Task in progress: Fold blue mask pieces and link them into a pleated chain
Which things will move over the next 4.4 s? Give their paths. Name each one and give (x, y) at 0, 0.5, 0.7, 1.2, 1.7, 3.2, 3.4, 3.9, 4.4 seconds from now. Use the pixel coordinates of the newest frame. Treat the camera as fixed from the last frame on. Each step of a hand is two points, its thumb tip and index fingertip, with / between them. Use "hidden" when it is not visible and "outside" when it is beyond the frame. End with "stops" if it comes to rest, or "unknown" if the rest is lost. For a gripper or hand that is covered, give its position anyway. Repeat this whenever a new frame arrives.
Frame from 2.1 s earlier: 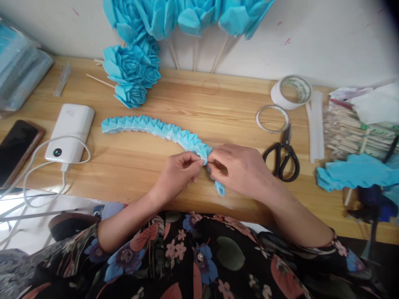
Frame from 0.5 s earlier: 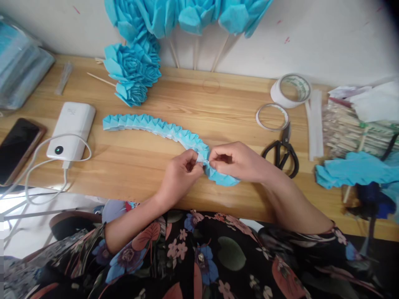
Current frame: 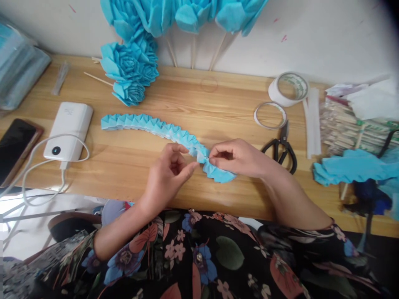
long pleated blue petal chain: (157, 125) (158, 125) (157, 125) (157, 125) (157, 125) (150, 128) stops
short pleated blue petal segment: (219, 174) (220, 179) (219, 178) (218, 179) (219, 178) (218, 177) (217, 180) (200, 181) (197, 182)
left hand: (197, 162)/(193, 155) (201, 160)/(206, 159) (200, 158)/(205, 159) (198, 157)/(204, 158) (202, 159)/(205, 158) (197, 152)/(199, 156) stops
right hand: (211, 163)/(211, 167) (213, 164)/(213, 169) (214, 163)/(213, 169) (216, 165)/(214, 170) (214, 165)/(215, 170) (238, 157)/(230, 148) (217, 158)/(214, 140) (209, 163)/(209, 145) (220, 159)/(215, 142)

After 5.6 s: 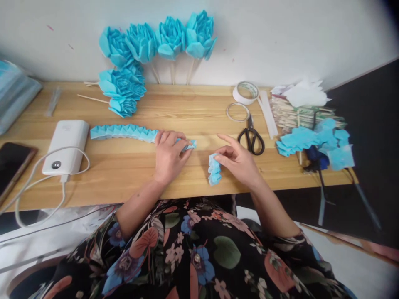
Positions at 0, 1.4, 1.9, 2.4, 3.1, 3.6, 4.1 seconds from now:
long pleated blue petal chain: (145, 134) (145, 134) (145, 135) (146, 135) (145, 130) (147, 130) (139, 125)
left hand: (190, 147)/(191, 146) (195, 148)/(193, 148) (193, 148)/(194, 149) (187, 144)/(193, 143) (181, 142)/(192, 135) (180, 141)/(188, 123) unknown
right hand: (214, 156)/(215, 136) (221, 150)/(215, 137) (233, 146)/(225, 127) (200, 146)/(194, 128) (204, 134)/(196, 124) (201, 136)/(197, 137) (203, 136)/(200, 138)

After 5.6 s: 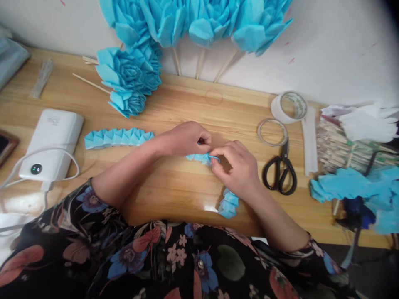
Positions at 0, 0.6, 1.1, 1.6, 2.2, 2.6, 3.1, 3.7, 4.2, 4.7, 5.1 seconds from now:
long pleated blue petal chain: (147, 138) (148, 137) (148, 137) (145, 136) (149, 140) (149, 139) (152, 139) (158, 149) (154, 151) (152, 153) (150, 157)
small folded blue mask petal: (213, 158) (207, 157) (205, 165) (204, 165) (203, 166) (210, 158) (217, 168) (218, 167) (207, 188) (200, 211) (201, 214)
left hand: (205, 148)/(202, 153) (205, 146)/(203, 151) (205, 145)/(202, 150) (212, 148)/(203, 151) (205, 152)/(221, 145) (210, 146)/(221, 140) (214, 153)/(223, 140) (209, 165)/(210, 162) (198, 181)/(196, 185) (194, 208)/(190, 209) (193, 209)/(192, 211)
right hand: (214, 157)/(211, 158) (212, 164)/(208, 165) (207, 176)/(203, 180) (210, 171)/(206, 174) (207, 172)/(203, 175) (207, 174)/(204, 176) (218, 157)/(218, 144) (214, 157)/(216, 143) (215, 155)/(213, 142) (216, 156)/(215, 152) (228, 154)/(217, 150)

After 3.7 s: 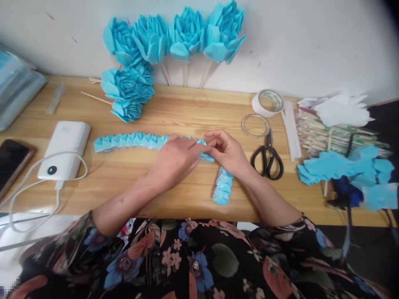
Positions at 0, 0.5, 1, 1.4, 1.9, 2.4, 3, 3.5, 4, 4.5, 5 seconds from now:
long pleated blue petal chain: (153, 142) (150, 145) (148, 146) (147, 150) (149, 143) (150, 141) (150, 139) (147, 135) stops
small folded blue mask petal: (208, 158) (199, 176) (194, 197) (195, 198) (200, 181) (198, 178) (197, 177) (192, 183) (195, 178) (201, 204) (209, 201)
left hand: (199, 156)/(201, 154) (190, 170)/(190, 175) (188, 193)/(186, 196) (187, 194)/(187, 197) (191, 177)/(191, 181) (190, 173)/(189, 181) (192, 172)/(189, 181) (185, 181)/(183, 186) (187, 174)/(187, 180) (197, 200)/(189, 201) (209, 197)/(202, 201)
right hand: (204, 149)/(205, 138) (205, 148)/(202, 137) (206, 150)/(205, 145) (216, 146)/(206, 144) (214, 148)/(202, 149) (211, 150)/(198, 148) (209, 148)/(199, 144) (207, 146)/(198, 140) (209, 149)/(199, 132) (209, 148)/(203, 128) (201, 153)/(198, 130)

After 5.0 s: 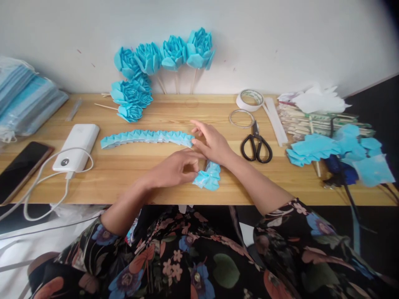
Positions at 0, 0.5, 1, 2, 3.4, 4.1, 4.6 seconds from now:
small folded blue mask petal: (201, 179) (203, 177) (203, 176) (184, 139) (179, 138) (189, 123) (179, 139)
left hand: (201, 175)/(195, 178) (197, 171)/(194, 176) (200, 172)/(196, 175) (180, 140)/(175, 143) (180, 131)/(173, 139) (169, 130)/(170, 121) (173, 130)/(178, 135)
right hand: (193, 141)/(189, 122) (196, 136)/(193, 119) (196, 134)/(193, 119) (199, 132)/(190, 126) (181, 130)/(176, 114) (193, 118)/(187, 105) (183, 133)/(180, 111)

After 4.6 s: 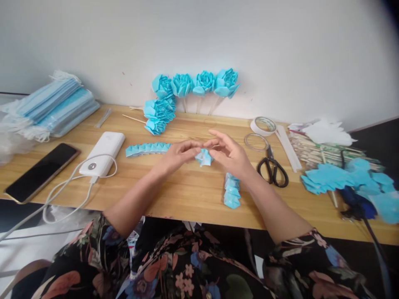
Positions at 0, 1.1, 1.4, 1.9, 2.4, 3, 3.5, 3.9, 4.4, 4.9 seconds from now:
small folded blue mask petal: (204, 156) (205, 150) (203, 148) (205, 149) (204, 150) (202, 149) (203, 148) stops
right hand: (209, 151)/(207, 131) (213, 148)/(214, 150) (216, 145)/(213, 148) (210, 151)/(205, 140) (212, 150)/(206, 139) (205, 153)/(201, 153) (205, 153)/(201, 156) (207, 151)/(205, 154) (209, 151)/(208, 156) (209, 150)/(209, 155)

